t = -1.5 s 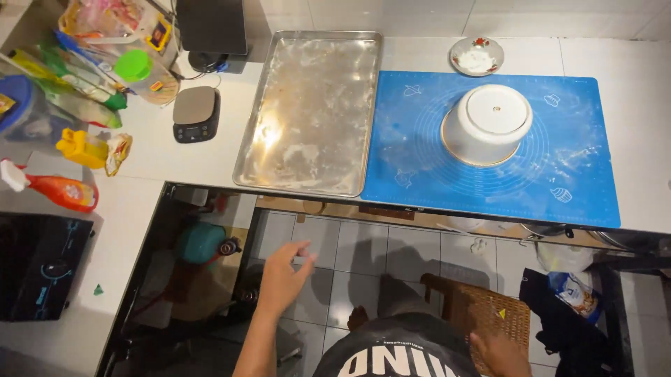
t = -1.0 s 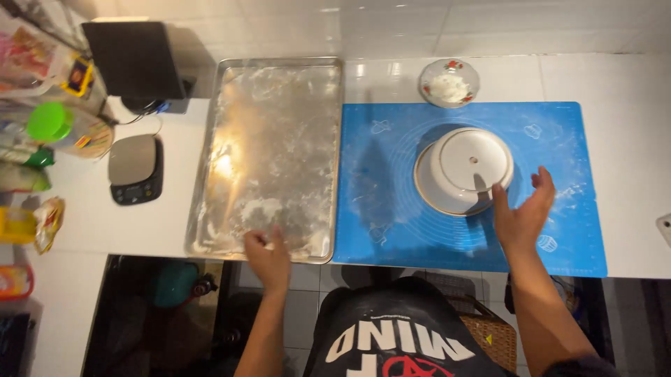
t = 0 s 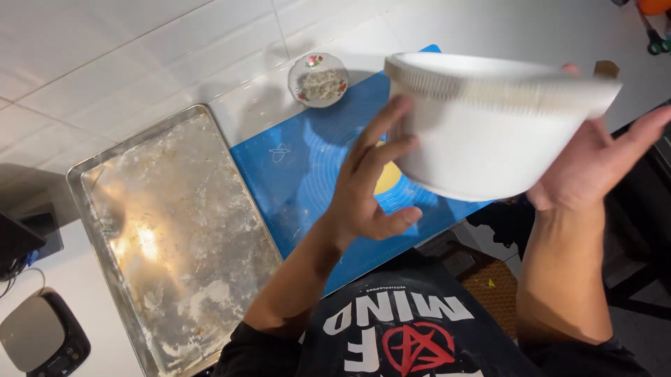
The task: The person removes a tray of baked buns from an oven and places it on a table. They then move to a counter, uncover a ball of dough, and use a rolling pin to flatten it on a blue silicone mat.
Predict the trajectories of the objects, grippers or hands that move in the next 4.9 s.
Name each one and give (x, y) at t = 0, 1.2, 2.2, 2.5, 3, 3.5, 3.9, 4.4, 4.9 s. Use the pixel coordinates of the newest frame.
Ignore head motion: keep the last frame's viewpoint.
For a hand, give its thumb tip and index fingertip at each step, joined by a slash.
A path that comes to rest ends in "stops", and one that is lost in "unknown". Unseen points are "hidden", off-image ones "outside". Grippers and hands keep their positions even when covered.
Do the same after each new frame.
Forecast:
large white bowl: (493, 126) (558, 38) stops
round yellow dough: (386, 176) (388, 153) (374, 170) (375, 174) (375, 174) (375, 174) (375, 174) (375, 174) (369, 175)
left hand: (420, 209)/(412, 143) (410, 152)/(392, 134) (345, 199)/(328, 187) (301, 277)/(290, 263) (289, 370)/(283, 371) (276, 319)/(268, 310) (279, 299)/(272, 287) stops
right hand: (658, 125)/(557, 88) (605, 41)/(654, 24) (384, 157)/(384, 135) (360, 106)/(355, 98) (322, 95)/(319, 98) (356, 77)/(356, 72) (381, 89)/(373, 88) (365, 155)/(367, 137) (374, 184)/(368, 151)

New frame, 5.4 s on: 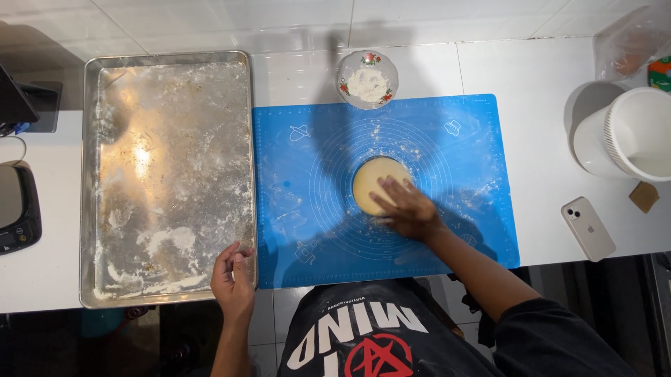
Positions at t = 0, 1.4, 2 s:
left hand: (238, 257)/(237, 243) (255, 243)/(256, 230) (350, 186)/(356, 178)
right hand: (374, 219)/(372, 188) (343, 192)/(353, 166) (377, 206)/(399, 174)

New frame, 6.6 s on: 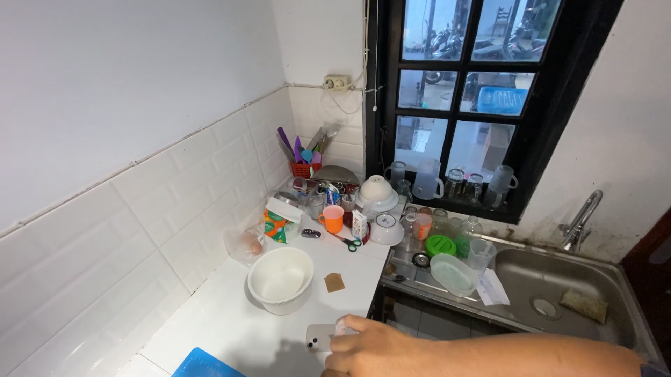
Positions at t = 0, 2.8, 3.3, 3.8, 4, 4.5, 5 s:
steel rolling pin: hidden outside outside (231, 346) (232, 316) (278, 279) (301, 324)
white paper tissue: (284, 209) (284, 209) (275, 203) (281, 167) (270, 200) (257, 310) (283, 278)
right hand: outside outside (288, 218)/(293, 209) (293, 166)/(292, 167) (302, 269)/(299, 259) (269, 323)/(278, 338) (275, 247)/(267, 274)

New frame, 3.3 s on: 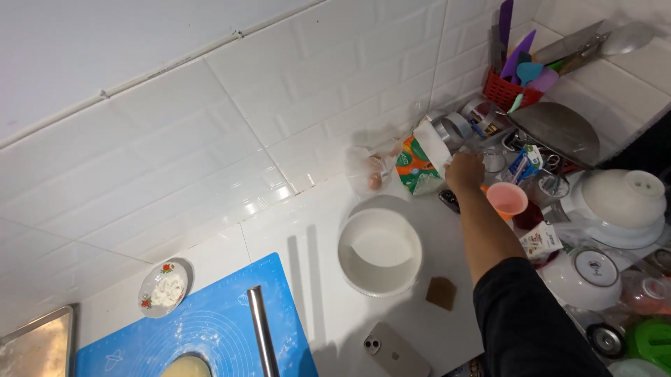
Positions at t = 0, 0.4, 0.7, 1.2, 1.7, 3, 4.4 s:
steel rolling pin: outside (279, 332) (295, 300) (346, 345) outside outside outside
white paper tissue: (433, 147) (468, 120) (372, 290) outside outside outside outside
right hand: (444, 165)/(458, 154) (498, 111)/(494, 111) (396, 336)/(402, 312) outside outside outside outside

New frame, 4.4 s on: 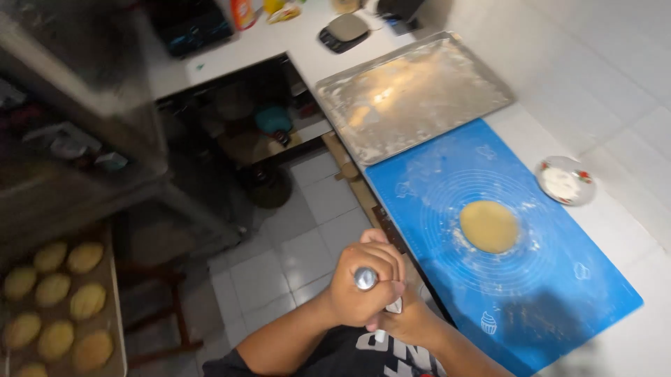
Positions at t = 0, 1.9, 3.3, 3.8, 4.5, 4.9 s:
steel rolling pin: (368, 285) outside (308, 330) (398, 294) (490, 224) (497, 214)
left hand: (402, 282)/(376, 299) outside (243, 372)/outside (339, 300)/(319, 303) (475, 204)/(468, 184) (492, 180)/(495, 170)

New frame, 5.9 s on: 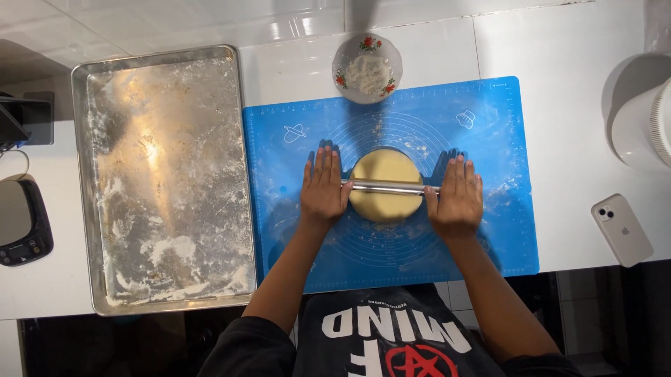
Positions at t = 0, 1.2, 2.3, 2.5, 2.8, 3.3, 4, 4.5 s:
steel rolling pin: (388, 187) (390, 176) (385, 220) (385, 217) (336, 155) (134, 299) (80, 264) (101, 248)
left hand: (354, 181)/(336, 153) (340, 163)/(337, 157) (336, 231)/(338, 213) (331, 209)/(332, 208) (298, 217)/(297, 211) (212, 342)/(210, 345) (151, 333)/(144, 346) (159, 324)/(149, 342)
right hand: (425, 186)/(450, 162) (435, 167)/(445, 167) (421, 243)/(436, 221) (441, 217)/(439, 212) (412, 103)/(400, 76) (382, 59)/(374, 60) (320, 236)/(310, 228) (266, 284)/(272, 245)

